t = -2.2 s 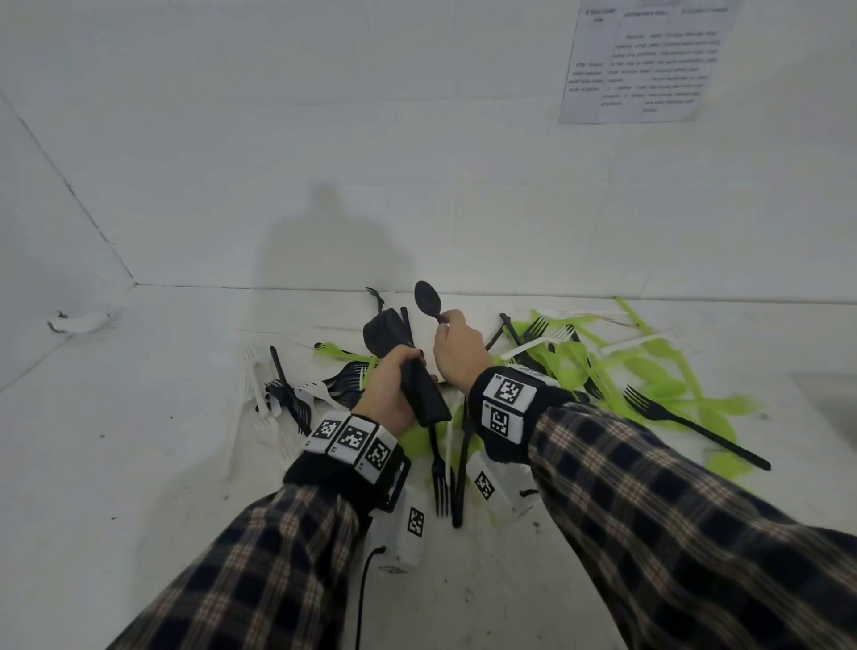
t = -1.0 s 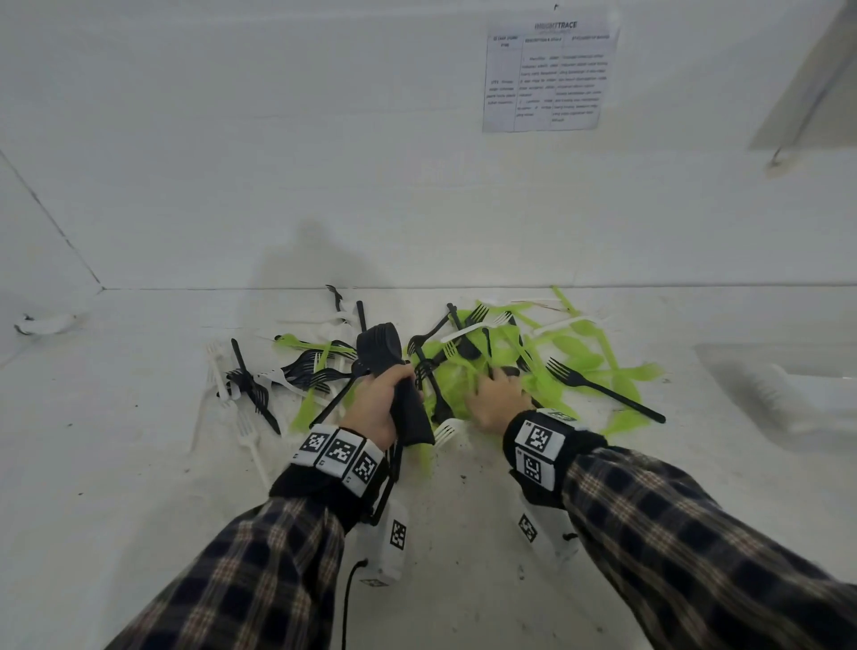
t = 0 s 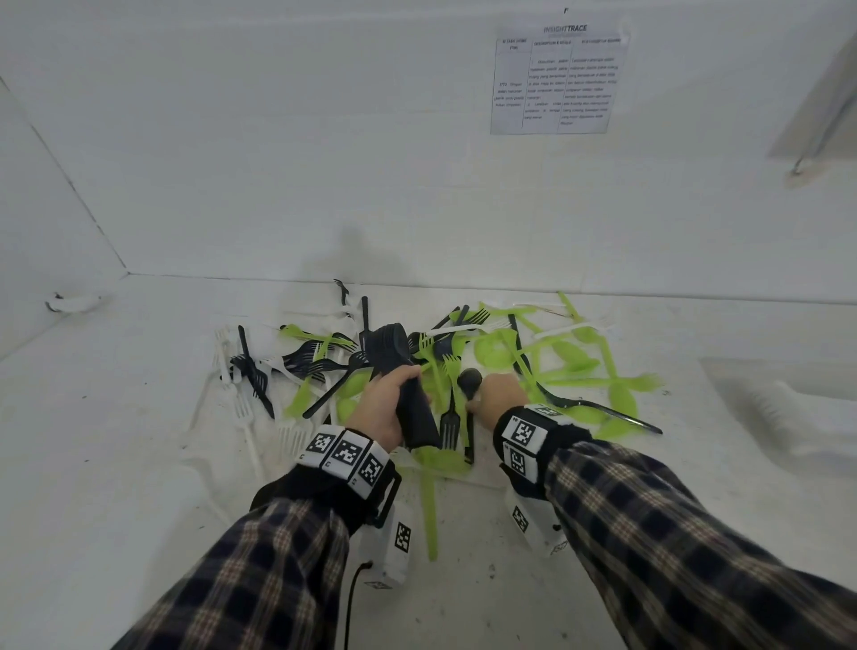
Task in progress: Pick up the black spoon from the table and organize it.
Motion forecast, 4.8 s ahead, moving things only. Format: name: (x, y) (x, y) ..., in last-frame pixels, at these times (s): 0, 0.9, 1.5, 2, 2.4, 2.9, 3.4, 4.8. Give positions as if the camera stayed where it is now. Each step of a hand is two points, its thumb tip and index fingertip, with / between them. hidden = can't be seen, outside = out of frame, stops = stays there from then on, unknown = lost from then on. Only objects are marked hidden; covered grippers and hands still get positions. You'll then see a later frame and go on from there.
stack of black spoons: (404, 383) (415, 390) (386, 366) (379, 357) (357, 358) (343, 361) (348, 382) (452, 417)
black plastic spoon: (471, 386) (420, 354) hidden hidden hidden hidden hidden hidden
black plastic spoon: hidden hidden hidden (440, 358) (443, 354) (404, 324) (435, 374) hidden
left hand: (420, 368)/(415, 376) (426, 374)/(447, 375) (404, 359)/(402, 354) (393, 348)/(392, 348) (371, 347)/(369, 345) (355, 350)/(353, 347) (364, 371)/(362, 372) (458, 381)/(491, 404)
right hand: (472, 399)/(486, 397) (432, 367)/(431, 364) (418, 349)/(404, 349) (450, 353)/(434, 345) (451, 353)/(443, 343) (409, 324)/(400, 322) (450, 372)/(440, 367) (452, 399)/(443, 400)

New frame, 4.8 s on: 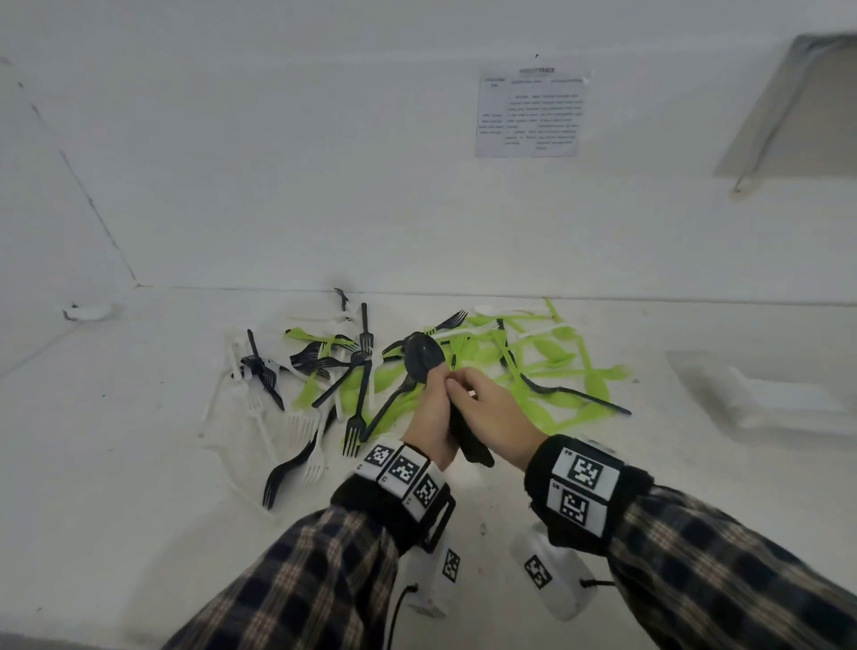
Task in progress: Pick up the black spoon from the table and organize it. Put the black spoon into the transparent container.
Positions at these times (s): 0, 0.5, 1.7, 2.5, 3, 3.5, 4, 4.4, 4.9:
stack of black spoons: (446, 395) (513, 381) (685, 350) (806, 362) (770, 375) (784, 358) (798, 325) (767, 360) (772, 370)
left hand: (451, 365)/(480, 385) (526, 357)/(550, 376) (699, 358)/(701, 348) (795, 407)/(696, 351) (797, 427)/(696, 351) (807, 410)/(706, 349) (782, 353)/(751, 355) (749, 375)/(713, 353) (775, 386)/(709, 332)
right hand: (446, 378)/(438, 381) (529, 381)/(514, 370) (707, 391)/(689, 340) (843, 381)/(785, 357) (803, 388)/(759, 371) (802, 376)/(767, 353) (776, 346)/(784, 326) (773, 371)/(812, 307) (776, 378)/(754, 357)

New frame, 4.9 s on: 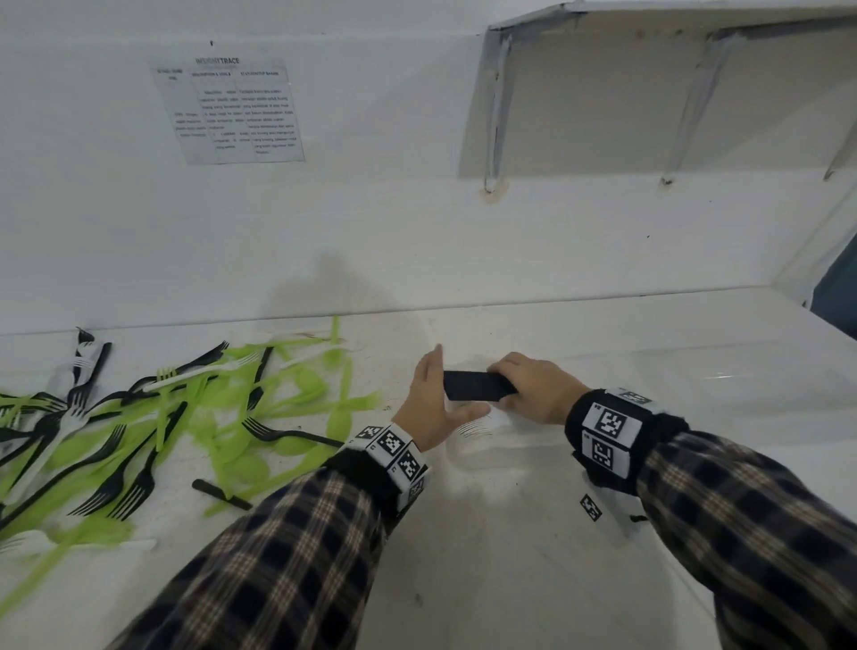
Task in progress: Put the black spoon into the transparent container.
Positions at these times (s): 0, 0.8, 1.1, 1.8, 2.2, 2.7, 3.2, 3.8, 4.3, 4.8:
stack of black spoons: (493, 386) (495, 394) (492, 394) (507, 393) stops
left hand: (485, 406)/(440, 349) (499, 440)/(441, 367) stops
right hand: (495, 395)/(484, 371) (505, 396)/(503, 394) (496, 404)/(480, 390) (539, 424)/(536, 361) (546, 430)/(539, 399) (535, 403)/(540, 384) (554, 421)/(552, 423) (552, 423)/(547, 435) (545, 405)/(532, 407) (542, 398)/(551, 373)

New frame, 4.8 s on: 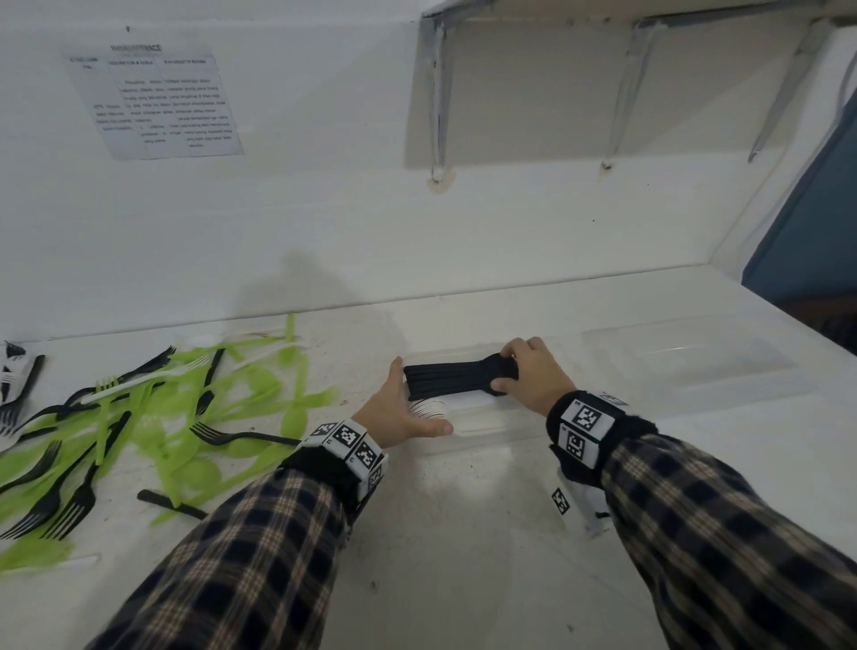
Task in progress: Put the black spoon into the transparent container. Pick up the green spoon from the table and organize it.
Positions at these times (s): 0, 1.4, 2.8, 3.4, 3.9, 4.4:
left hand: (450, 426)/(395, 360) (460, 428)/(392, 358) (365, 399)/(361, 386) (239, 479)/(235, 471) (224, 445)/(230, 429) (184, 462)/(207, 447)
right hand: (493, 382)/(502, 357) (504, 387)/(502, 357) (413, 369)/(405, 365) (328, 409)/(291, 399) (308, 408)/(279, 403) (269, 383)/(279, 385)

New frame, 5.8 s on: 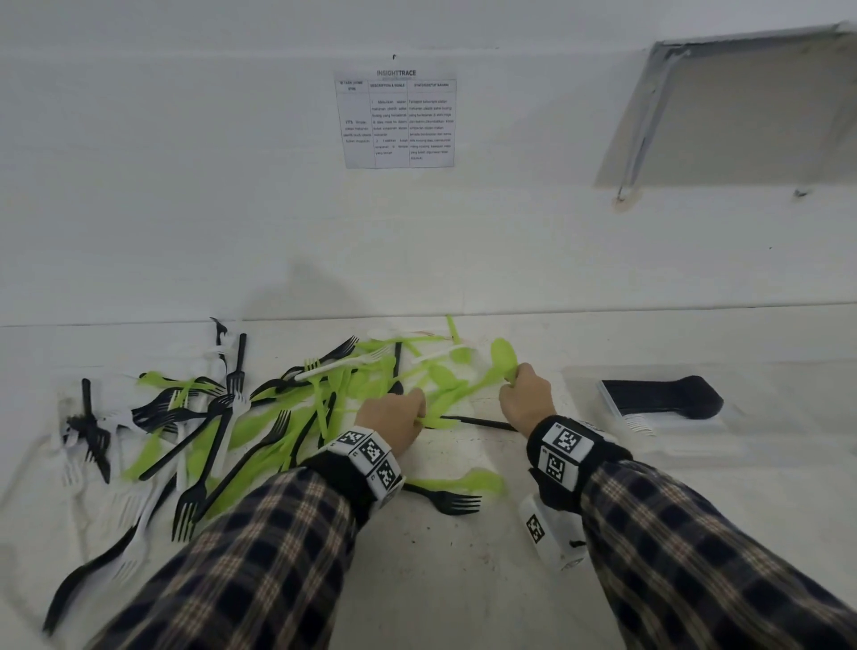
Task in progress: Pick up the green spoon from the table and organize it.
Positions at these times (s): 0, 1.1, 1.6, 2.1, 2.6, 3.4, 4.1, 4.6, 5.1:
bunch of green spoons: (506, 365) (422, 380) (421, 320) (473, 322) (450, 340) (418, 341) (417, 325) (408, 319) (414, 317)
bunch of green spoons: hidden hidden (339, 359) (402, 351) (422, 378) hidden hidden (311, 351) (364, 349)
left hand: (413, 412)/(418, 402) (379, 372)/(373, 376) (336, 377)/(330, 383) (396, 362)/(389, 365) (412, 381)/(403, 380) (395, 383)/(381, 384) (362, 397)/(366, 399) (319, 365)/(301, 383) (348, 357)/(349, 364)
right hand: (512, 386)/(513, 379) (436, 378)/(411, 370) (421, 321)/(431, 334) (473, 338)/(478, 343) (457, 351)/(458, 354) (416, 352)/(420, 338) (412, 338)/(423, 331) (407, 338)/(419, 345) (417, 325)/(422, 338)

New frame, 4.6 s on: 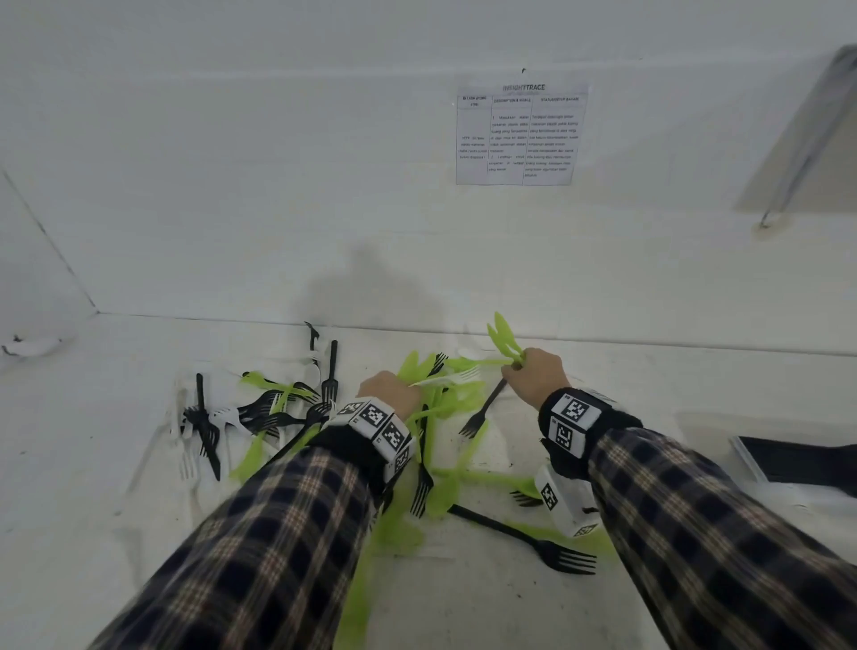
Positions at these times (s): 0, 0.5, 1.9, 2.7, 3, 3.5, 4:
bunch of green spoons: (509, 344) (510, 340) (495, 355) (463, 340) (457, 354) (430, 369) (433, 379)
bunch of green spoons: (412, 371) (457, 370) (444, 320) (432, 360) (416, 383) (399, 398) (408, 424)
left hand: (418, 386)/(402, 404) (441, 378)/(441, 384) (442, 328)/(429, 321) (442, 374)/(449, 392) (429, 387)/(440, 408) (391, 406)/(398, 423) (415, 422)/(433, 453)
right hand: (507, 364)/(518, 373) (514, 350)/(516, 362) (505, 375)/(504, 380) (442, 347)/(448, 363) (439, 372)/(440, 375) (414, 374)/(419, 398) (408, 394)/(411, 408)

